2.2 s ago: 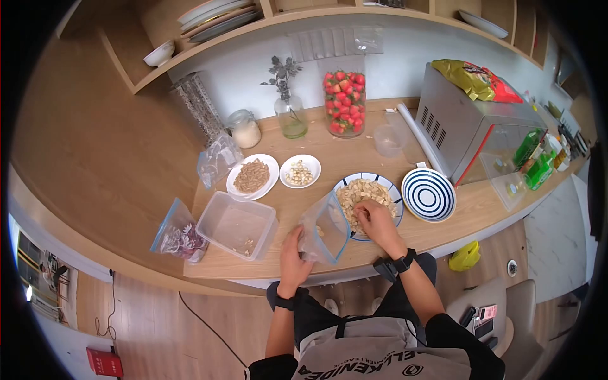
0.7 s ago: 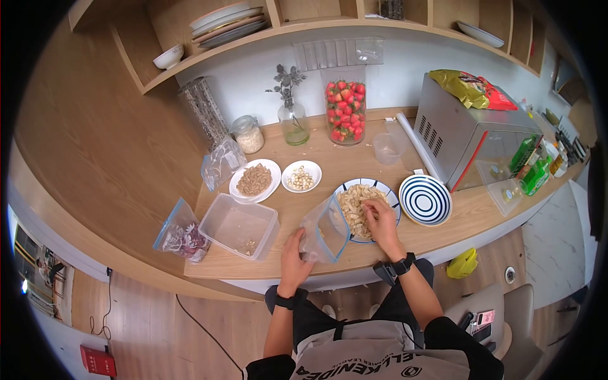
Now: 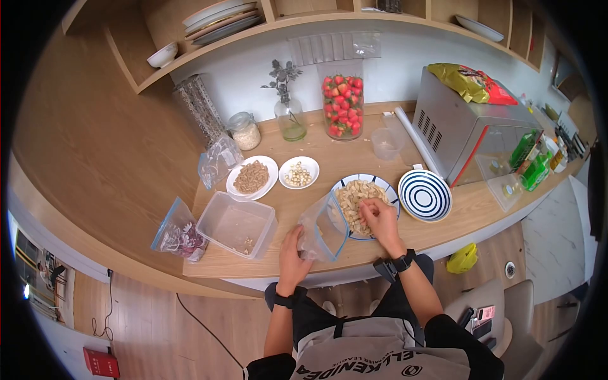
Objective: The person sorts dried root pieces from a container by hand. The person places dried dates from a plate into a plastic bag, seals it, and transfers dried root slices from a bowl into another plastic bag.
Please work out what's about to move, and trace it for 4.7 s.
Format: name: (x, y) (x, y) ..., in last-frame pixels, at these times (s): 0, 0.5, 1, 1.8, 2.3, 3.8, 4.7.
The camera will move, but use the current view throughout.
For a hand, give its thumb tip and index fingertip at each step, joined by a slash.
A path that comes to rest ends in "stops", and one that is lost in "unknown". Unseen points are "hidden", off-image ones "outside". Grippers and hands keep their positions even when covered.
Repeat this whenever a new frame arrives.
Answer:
right hand: (361, 205)/(361, 206) (361, 205)/(365, 214) (363, 205)/(368, 214) (361, 204)/(361, 206) (366, 198)/(362, 192) (348, 214)/(346, 205) (357, 208)/(359, 205)

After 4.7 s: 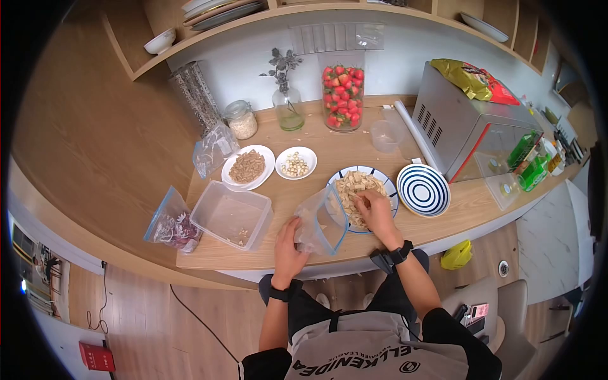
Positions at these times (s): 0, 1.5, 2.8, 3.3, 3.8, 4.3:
right hand: (355, 201)/(358, 197) (377, 180)/(375, 187) (337, 212)/(341, 214) (332, 213)/(340, 214) (324, 199)/(325, 200) (337, 198)/(335, 196)

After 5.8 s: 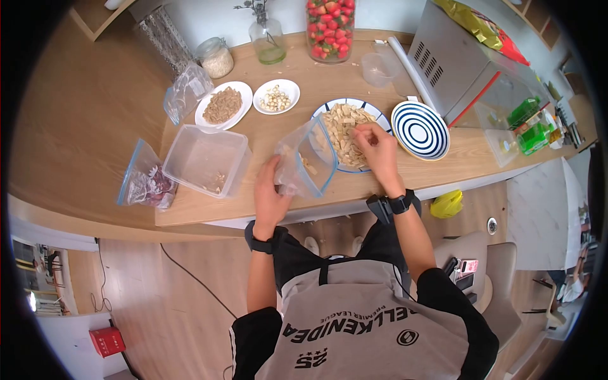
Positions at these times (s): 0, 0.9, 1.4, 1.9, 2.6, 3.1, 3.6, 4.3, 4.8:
clear zip bag with blue seal: hidden (308, 162) (303, 159) (288, 153) (287, 149) (283, 147) (255, 142) (264, 150) (274, 154)
right hand: (356, 134)/(358, 126) (351, 170)/(351, 160) (352, 147)/(353, 131) (355, 133)/(367, 120) (306, 179)/(306, 166) (293, 163)/(294, 157) (259, 164)/(257, 156) (277, 141)/(270, 125) (349, 146)/(349, 136)

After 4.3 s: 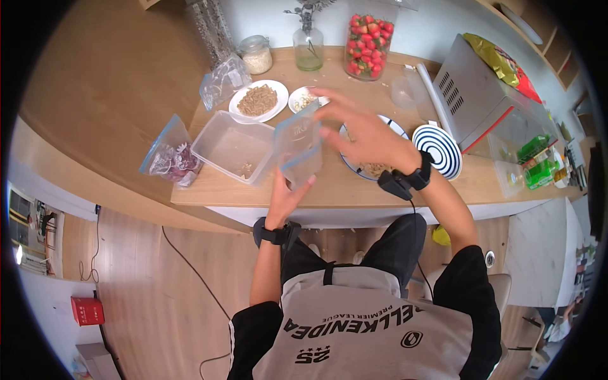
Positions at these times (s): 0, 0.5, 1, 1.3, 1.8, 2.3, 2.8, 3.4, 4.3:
clear zip bag with blue seal: (297, 145) (307, 151) (304, 153) (302, 151) (310, 153) (322, 151) (327, 153) stops
long dried root slice: hidden hidden hidden hidden hidden (380, 130) (386, 126) (359, 114) (402, 111)
left hand: (314, 179)/(294, 151) (327, 187)/(305, 153) (327, 188)/(302, 154) (324, 188)/(300, 155) (333, 186)/(312, 156) (338, 185)/(314, 153) stops
right hand: (324, 134)/(320, 120) (373, 156)/(374, 147) (370, 146)/(375, 130) (360, 152)/(360, 134) (380, 140)/(380, 133) (381, 136)/(383, 132) (387, 132)/(386, 131) (370, 121)/(367, 113) (393, 126)/(393, 117)

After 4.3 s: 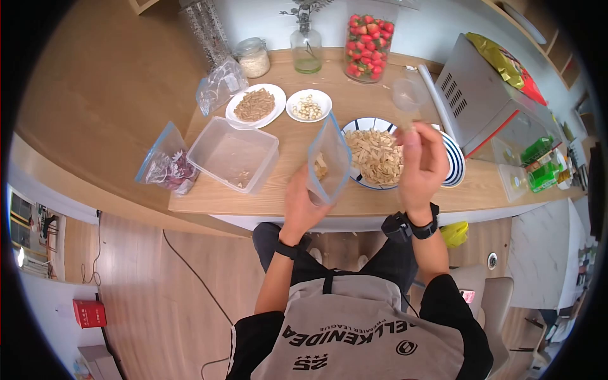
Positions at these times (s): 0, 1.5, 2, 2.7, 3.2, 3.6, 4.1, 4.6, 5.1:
right hand: (394, 136)/(394, 126) (411, 141)/(424, 127) (384, 162)/(386, 155) (385, 160)/(387, 155) (425, 143)/(444, 131) (382, 150)/(385, 139) (379, 153)/(381, 150) (438, 130)/(445, 118) (384, 149)/(386, 140)

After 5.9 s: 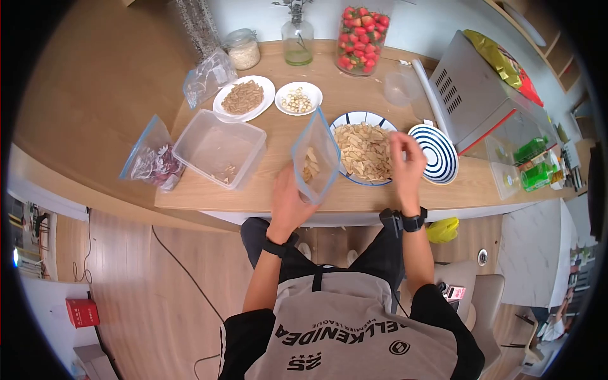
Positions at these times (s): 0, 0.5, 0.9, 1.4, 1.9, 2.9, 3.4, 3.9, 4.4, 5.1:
left hand: (322, 192)/(304, 160) (323, 192)/(306, 161) (327, 190)/(310, 166) (321, 195)/(304, 160) (324, 190)/(307, 163) (324, 191)/(309, 168) (321, 195)/(303, 162) (322, 195)/(304, 162) (323, 193)/(308, 162) (297, 176)/(301, 148)
right hand: (391, 138)/(393, 134) (379, 135)/(380, 124) (377, 144)/(378, 141) (379, 139)/(381, 137) (403, 123)/(404, 117) (373, 146)/(376, 143) (408, 131)/(406, 122) (373, 141)/(376, 133) (372, 149)/(375, 146) (404, 124)/(407, 120)

